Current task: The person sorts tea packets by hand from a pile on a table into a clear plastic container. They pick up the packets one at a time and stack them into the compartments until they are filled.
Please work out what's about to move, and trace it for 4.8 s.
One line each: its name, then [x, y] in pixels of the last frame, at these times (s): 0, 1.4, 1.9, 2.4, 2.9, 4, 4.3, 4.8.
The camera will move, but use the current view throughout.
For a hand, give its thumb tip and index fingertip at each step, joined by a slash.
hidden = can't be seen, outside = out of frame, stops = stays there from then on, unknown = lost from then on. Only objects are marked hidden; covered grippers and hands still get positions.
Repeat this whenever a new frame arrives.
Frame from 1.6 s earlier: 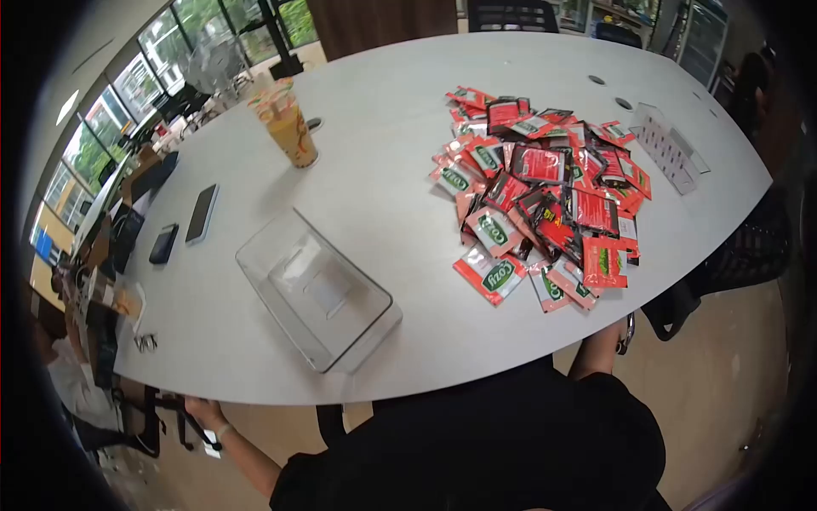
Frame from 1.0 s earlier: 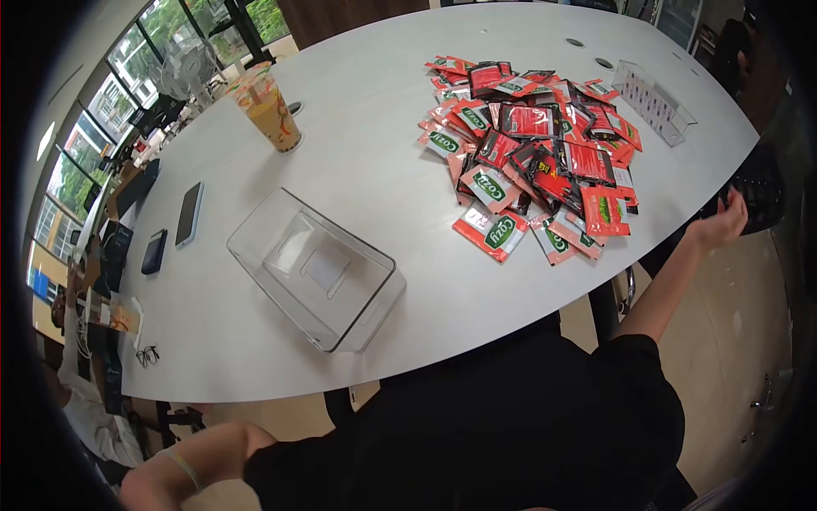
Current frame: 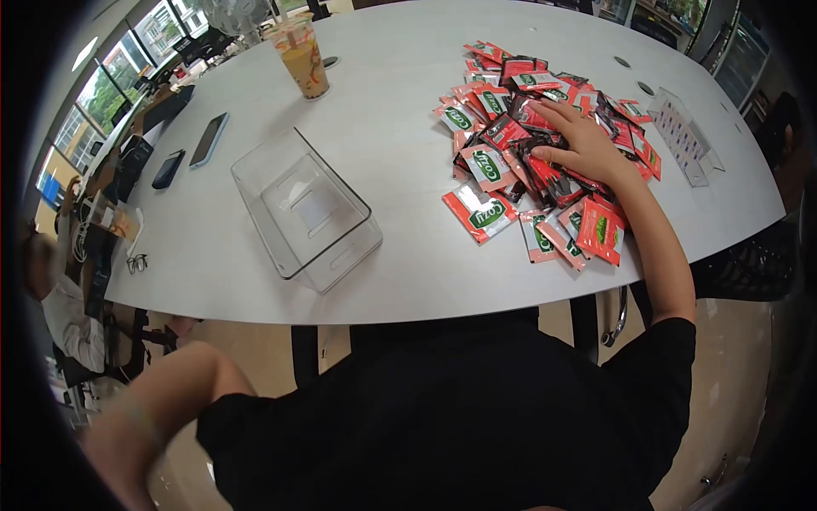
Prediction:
clear plastic container: [306, 211] [337, 206] [340, 203] [340, 203] [340, 203] [340, 203] [340, 203] [378, 216]
red Cozy tea packet: [600, 231] [600, 231] [600, 231] [569, 203] [528, 169] [491, 168] [485, 165] [469, 94]

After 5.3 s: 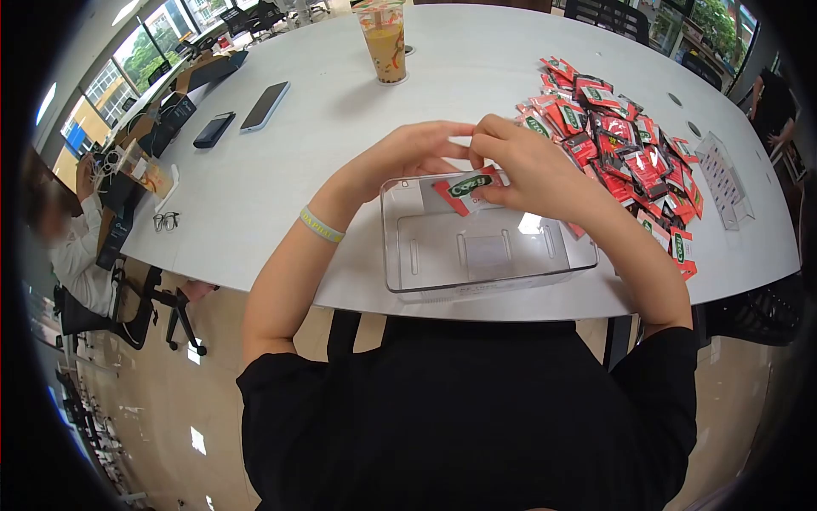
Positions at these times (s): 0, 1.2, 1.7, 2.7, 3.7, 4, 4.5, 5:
red Cozy tea packet: [467, 190] [534, 192] [534, 192] [534, 192] [534, 192] hidden hidden hidden
red Cozy tea packet: hidden hidden hidden [545, 116] [559, 171] [543, 189] [544, 201] [554, 196]
red Cozy tea packet: hidden hidden hidden [509, 122] [499, 129] [499, 130] [498, 137] [504, 114]
left hand: [438, 123]/[473, 132] [492, 135]/[484, 132] [494, 146]/[489, 138] [496, 137]/[507, 117] [488, 141]/[501, 123] [489, 144]/[500, 125] [487, 146]/[500, 130] [482, 135]/[520, 117]
right hand: [486, 193]/[484, 167] [580, 162]/[582, 140] [559, 119]/[569, 122] [540, 113]/[537, 120] [559, 156]/[555, 141] [549, 175]/[558, 163] [556, 183]/[522, 148] [524, 129]/[520, 98]

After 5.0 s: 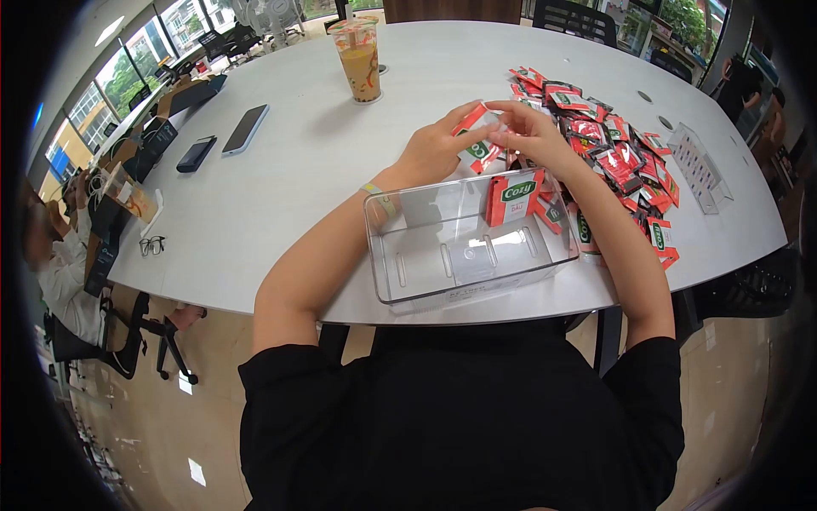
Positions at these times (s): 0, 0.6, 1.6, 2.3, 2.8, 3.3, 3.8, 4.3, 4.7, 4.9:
red Cozy tea packet: [475, 124] [531, 108] [513, 219] [520, 214] [520, 247] stops
red Cozy tea packet: hidden hidden hidden [528, 79] [519, 81] [566, 89] [522, 181] [526, 198] [524, 198] [516, 192]
left hand: [455, 146]/[491, 126] [499, 111]/[499, 114] [505, 201]/[495, 172] [518, 190]/[499, 164] [535, 154]/[497, 155] [521, 181]/[484, 169] [504, 269]/[466, 240] [517, 263]/[502, 226] [455, 488]/[500, 368] [376, 425]/[368, 378]
right hand: [495, 136]/[490, 107] [545, 119]/[546, 108] [543, 127]/[553, 134] [525, 85]/[533, 83] [527, 78]/[527, 78] [583, 66]/[570, 65] [542, 193]/[550, 190] [539, 204]/[505, 159] [536, 203]/[501, 158] [530, 208]/[502, 159]

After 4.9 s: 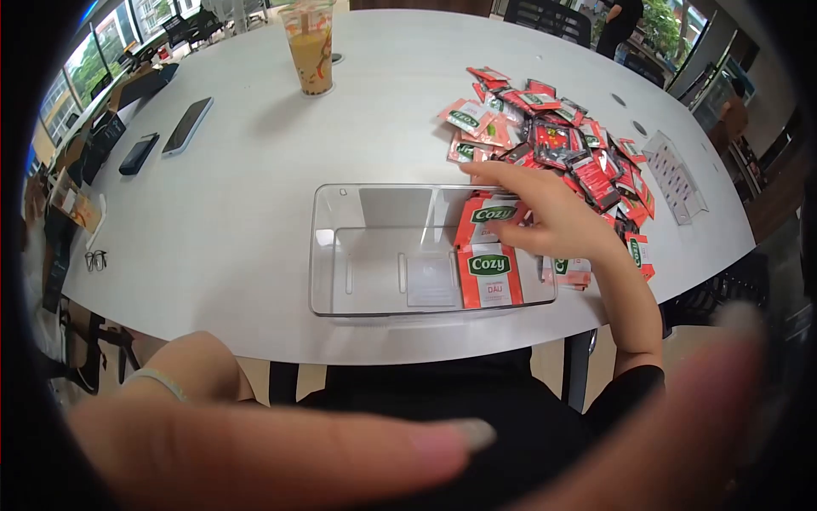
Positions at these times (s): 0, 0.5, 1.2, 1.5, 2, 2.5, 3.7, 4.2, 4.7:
clear plastic container: [431, 250] [431, 250] [431, 250] [431, 250] [431, 250] [431, 250] [441, 264] [444, 266] [483, 275]
red Cozy tea packet: [489, 276] [489, 276] [489, 276] [489, 276] [489, 276] [489, 276] [484, 267] [481, 243] [477, 217]
red Cozy tea packet: [489, 218] [504, 231] [504, 231] [504, 231] [504, 231] hidden hidden hidden hidden
red Cozy tea packet: [534, 101] [529, 100] [534, 116] [550, 184] [537, 187] [497, 208] [506, 198] hidden hidden
left hand: outside/[315, 478] [451, 270]/[525, 221] [470, 220]/[468, 188] [477, 220]/[457, 190] [479, 221]/[454, 195] [479, 238]/[452, 200] [487, 214]/[454, 190] [458, 208]/[452, 191] [467, 229]/[460, 198]
right hand: [501, 230]/[470, 171] [529, 104]/[530, 86] [574, 106]/[563, 86] [579, 157]/[573, 151] [546, 205]/[558, 128] [524, 209]/[485, 167] [514, 286]/[488, 259] [493, 248]/[484, 228] [495, 220]/[491, 174]

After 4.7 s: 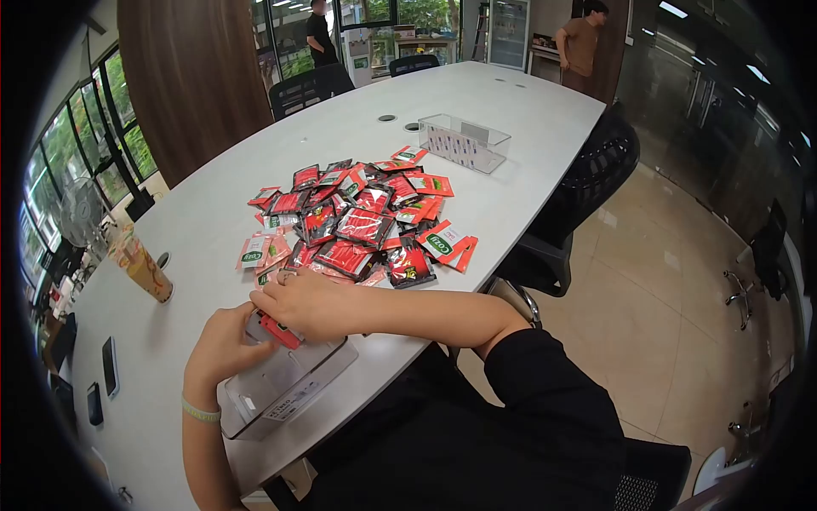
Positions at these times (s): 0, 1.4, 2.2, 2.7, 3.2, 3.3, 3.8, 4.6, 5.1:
clear plastic container: [283, 370] [275, 377] [261, 369] stops
left hand: [274, 344]/[261, 326] [270, 344]/[249, 325] [268, 343]/[235, 337] [268, 343]/[236, 337] [268, 339]/[236, 335] stops
right hand: [292, 322]/[263, 298] [284, 337]/[250, 292] [267, 273]/[256, 227] [304, 247]/[302, 231] [305, 245]/[303, 239] [306, 246]/[303, 240] [310, 243]/[302, 242] [307, 233]/[303, 227] [292, 255]/[300, 240]

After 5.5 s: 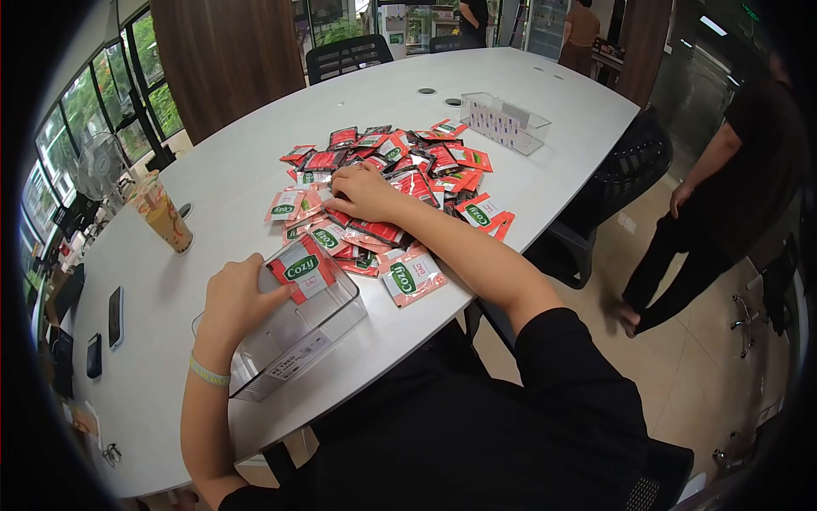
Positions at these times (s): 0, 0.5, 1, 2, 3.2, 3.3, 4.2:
red and black sachet: hidden [335, 200] [336, 191] [363, 167] [376, 168] stops
red Cozy tea packet: [470, 157] [470, 157] [470, 157] [470, 157] [463, 157] [464, 158] [289, 273]
right hand: [326, 208]/[335, 198] [326, 187]/[337, 177] [328, 174]/[342, 165] [348, 151]/[364, 138] [451, 149]/[463, 143] [458, 157]/[470, 151] [305, 273]/[298, 253]

